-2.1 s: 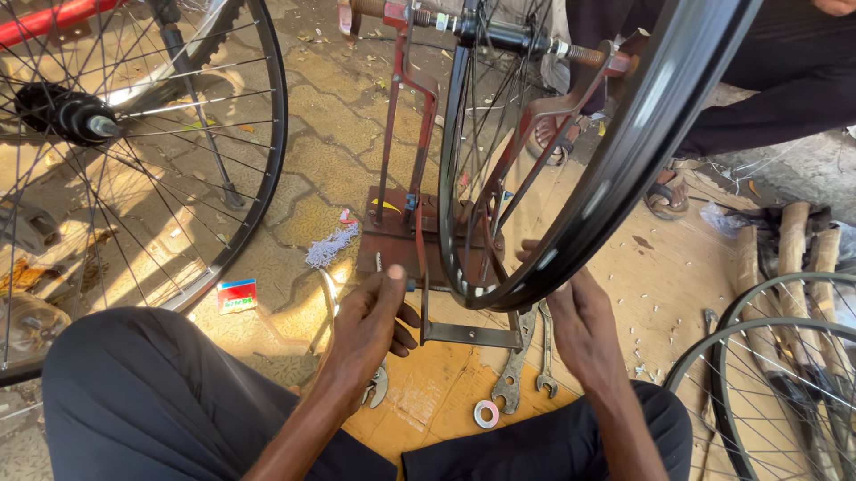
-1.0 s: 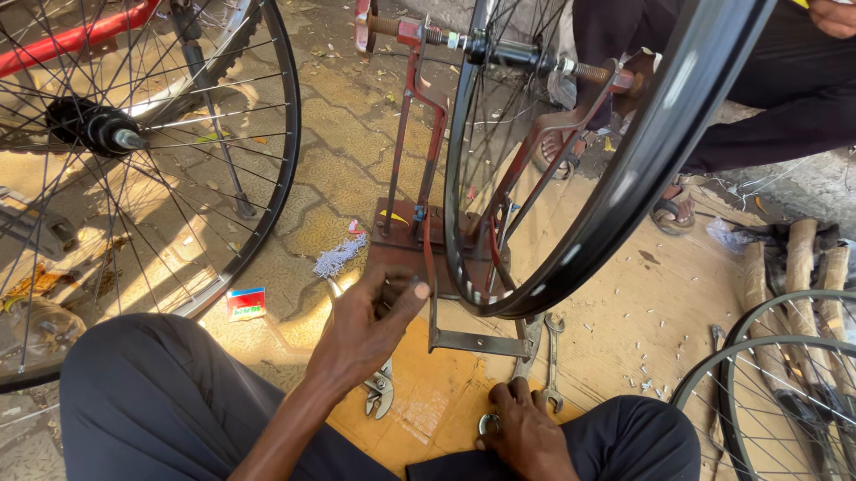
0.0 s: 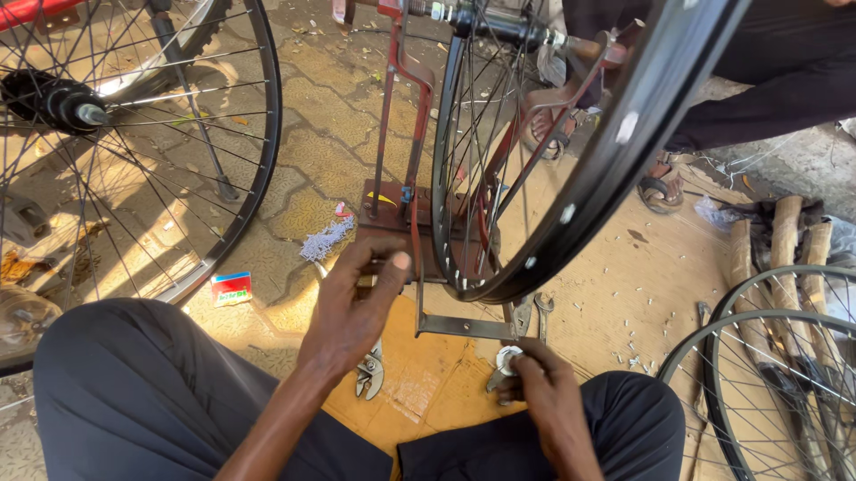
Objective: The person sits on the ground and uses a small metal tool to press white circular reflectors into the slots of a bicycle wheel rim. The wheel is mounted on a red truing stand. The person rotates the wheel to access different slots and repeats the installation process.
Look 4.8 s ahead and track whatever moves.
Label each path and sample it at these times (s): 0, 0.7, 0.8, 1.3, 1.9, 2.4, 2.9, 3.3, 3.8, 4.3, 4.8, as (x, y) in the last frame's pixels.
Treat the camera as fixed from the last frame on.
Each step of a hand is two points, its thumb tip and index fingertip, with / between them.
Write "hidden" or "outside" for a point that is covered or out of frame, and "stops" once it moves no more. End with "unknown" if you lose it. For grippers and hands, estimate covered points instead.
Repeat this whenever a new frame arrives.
round silver spoke key: (508, 359) (519, 340) (530, 341) (529, 334) (559, 351) (528, 379) (509, 386) (511, 369) (506, 374) (503, 376) (498, 377)
left hand: (410, 258)/(407, 249) (556, 246)/(566, 181) (555, 249)/(569, 186) (556, 265)/(559, 195) (426, 225)/(456, 237) (402, 253)/(399, 283) (546, 240)/(495, 88) (511, 249)/(532, 210) (558, 285)/(487, 244) (574, 261)/(516, 226) (540, 264)/(535, 233)
right hand: (517, 354)/(503, 344) (511, 344)/(527, 327) (526, 332)/(543, 320) (520, 330)/(536, 315) (569, 342)/(569, 335) (544, 342)/(531, 346) (525, 352)/(517, 353) (513, 366)/(517, 353) (510, 363)/(511, 353) (511, 367)/(508, 360) (505, 369)/(503, 361)

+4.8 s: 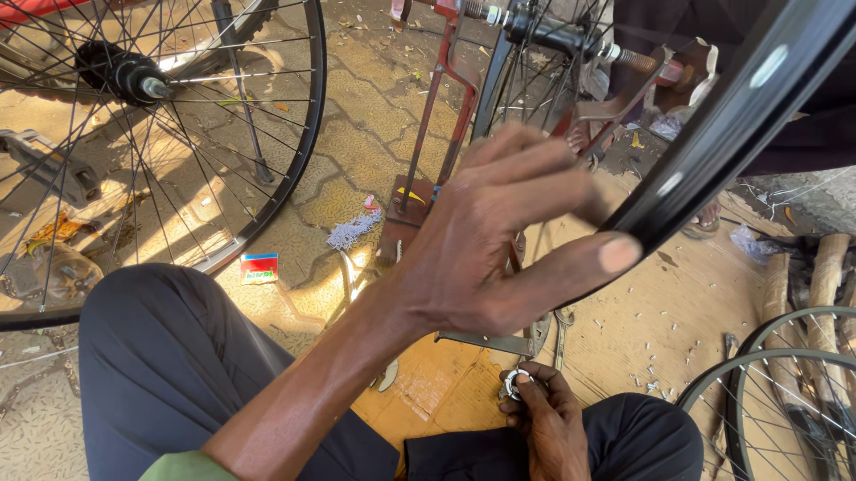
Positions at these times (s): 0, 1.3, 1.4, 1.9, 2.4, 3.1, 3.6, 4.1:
black spoked bicycle wheel without tire: (562, 37) (565, 30) (567, 36) (569, 28) (576, 35) (539, 26) (562, 32) (555, 41)
round silver spoke key: (518, 383) (513, 386) (515, 387) (515, 386) (524, 380) (586, 304) (584, 314) (558, 330)
left hand: (598, 269)/(588, 240) (505, 213)/(504, 250) (511, 212)/(493, 251) (578, 194)/(585, 161) (651, 217)/(646, 151) (480, 301)/(474, 281) (490, 300)/(491, 279) (482, 341)/(467, 315)
right hand: (522, 377)/(520, 369) (516, 377)/(513, 372) (518, 377)/(516, 371) (518, 377)/(514, 371) (540, 370)/(526, 366) (567, 326)/(634, 281) (563, 338)/(620, 290) (540, 349)/(576, 311)

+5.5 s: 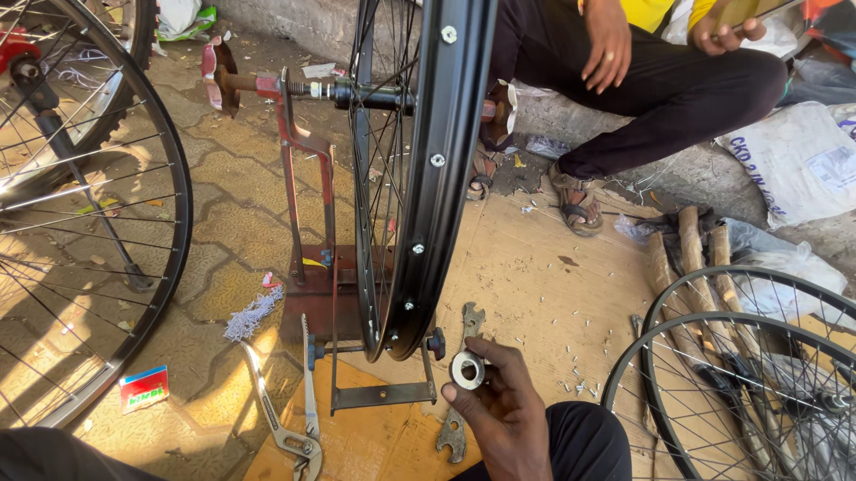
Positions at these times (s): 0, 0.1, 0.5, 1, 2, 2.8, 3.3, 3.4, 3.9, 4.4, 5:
black spoked bicycle wheel without tire: (388, 99) (388, 99) (388, 99) (384, 98) (386, 102) (394, 108) (391, 114) (387, 116) (389, 113) stops
round silver spoke key: (467, 370) (478, 364) (509, 318) (485, 318) (473, 248) (417, 158) (422, 111) (419, 114) (423, 134) (440, 142) (417, 134)
left hand: (437, 429)/(407, 408) (437, 430)/(406, 409) (421, 430)/(383, 407) (380, 360)/(371, 326) (392, 358)/(386, 332) (421, 274)/(393, 178) (423, 246)/(388, 130) (427, 247)/(388, 143) (434, 252)/(403, 139) (437, 257)/(405, 143) (411, 340)/(395, 278)
right hand: (447, 390)/(464, 347) (457, 380)/(476, 344) (500, 341)/(510, 295) (474, 348)/(492, 301) (460, 281)/(496, 234) (480, 176)/(436, 135) (416, 122)/(485, 166) (403, 125)/(481, 155) (401, 150)/(410, 110) (448, 178)/(422, 142) (424, 159)/(456, 103)

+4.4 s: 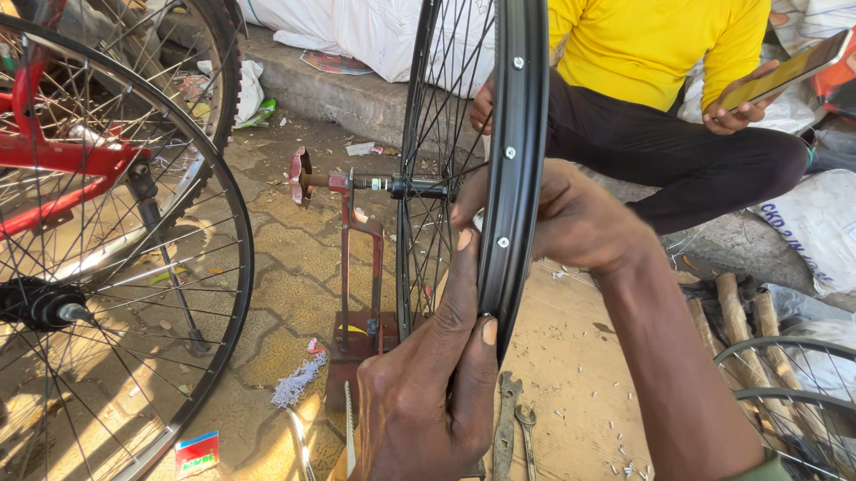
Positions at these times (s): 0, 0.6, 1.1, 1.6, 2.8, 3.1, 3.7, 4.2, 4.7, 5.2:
round silver spoke key: (479, 220) (464, 222) (473, 206) (471, 223) (472, 238) (466, 215) (467, 232) (469, 226) (471, 219) (474, 212)
left hand: (481, 325)/(455, 231) (451, 397)/(436, 338) (475, 326)/(448, 249) (477, 325)/(449, 244) (477, 336)/(449, 252) (467, 335)/(442, 254) (480, 331)/(443, 247) (462, 378)/(444, 310) (478, 338)/(445, 259) (480, 351)/(457, 276)
right hand: (486, 251)/(463, 221) (469, 241)/(496, 197) (477, 231)/(483, 187) (471, 245)/(493, 216) (462, 255)/(478, 211) (436, 216)/(502, 248) (462, 247)/(501, 259) (490, 268)/(508, 224) (492, 189)/(470, 193) (446, 223)/(511, 245)

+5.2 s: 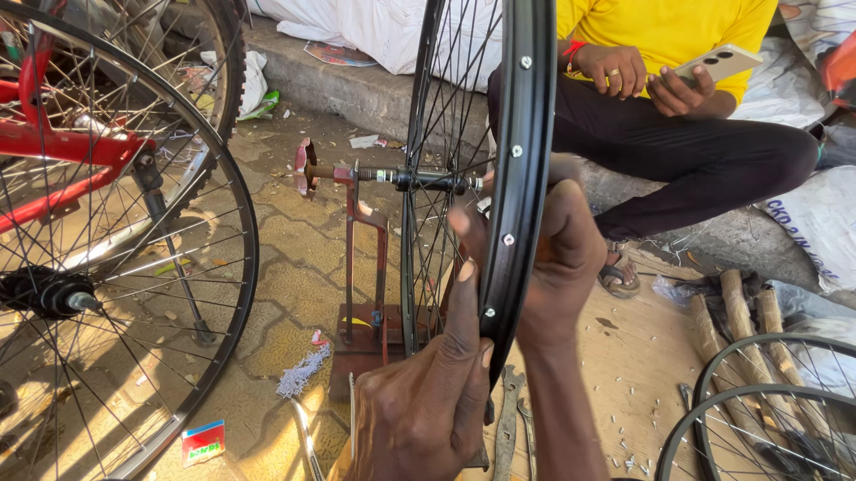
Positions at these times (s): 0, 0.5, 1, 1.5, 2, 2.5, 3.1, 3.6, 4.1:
black spoked bicycle wheel without tire: (435, 180) (425, 182) (426, 175) (430, 178) (433, 180) (417, 181) (418, 183) (414, 181) (407, 183)
round silver spoke key: (483, 206) (472, 215) (471, 236) (477, 238) (476, 244) (480, 228) (484, 203) (471, 227) (480, 218)
left hand: (487, 345)/(466, 270) (480, 346)/(461, 270) (475, 350)/(457, 272) (478, 340)/(455, 264) (473, 374)/(441, 299) (474, 332)/(445, 247) (481, 335)/(452, 253) (476, 335)/(445, 251) (473, 337)/(448, 255)
right hand: (455, 216)/(520, 239) (432, 227)/(455, 209) (532, 235)/(513, 223) (461, 259)/(499, 262) (475, 268)/(481, 221) (478, 216)/(467, 189) (451, 204)/(520, 225) (461, 217)/(474, 190) (483, 235)/(457, 204)

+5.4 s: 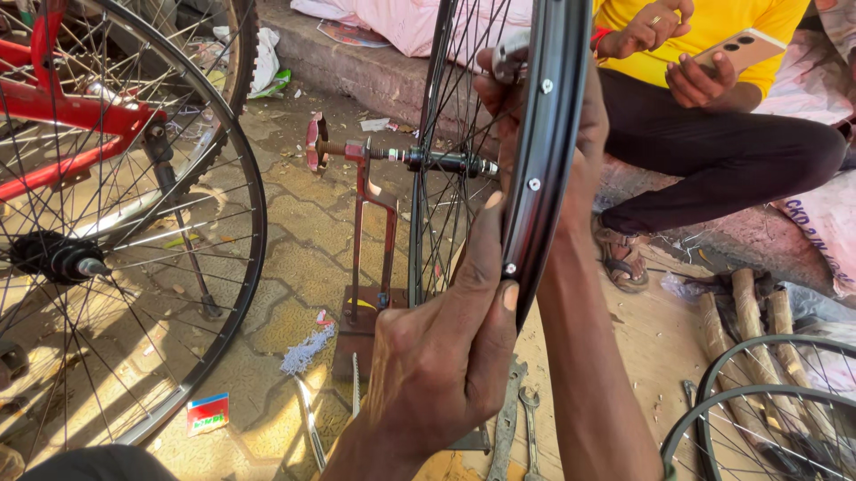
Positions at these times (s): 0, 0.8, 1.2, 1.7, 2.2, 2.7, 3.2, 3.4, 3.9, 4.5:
black spoked bicycle wheel without tire: (447, 162) (451, 166) (450, 161) (449, 165) (445, 165) (435, 171) (426, 168) (431, 170) (435, 171) (429, 166)
round silver spoke key: (511, 56) (504, 178) (506, 185) (507, 196) (506, 179) (505, 172) (490, 189) (492, 186) (495, 178) (504, 139)
left hand: (503, 294)/(478, 205) (514, 286)/(483, 194) (512, 293)/(484, 200) (508, 298)/(483, 202) (510, 297)/(486, 200) (503, 301)/(482, 204) (499, 287)/(472, 189) (520, 251)/(478, 167) (485, 344)/(470, 255) (485, 336)/(460, 245)
right hand: (532, 98)/(542, 47) (585, 172)/(546, 166) (498, 200)/(546, 179) (520, 197)/(509, 181) (555, 186)/(539, 127) (506, 208)/(555, 206) (499, 201)/(511, 218) (529, 201)/(562, 187) (523, 193)/(489, 169) (472, 149)/(543, 188)

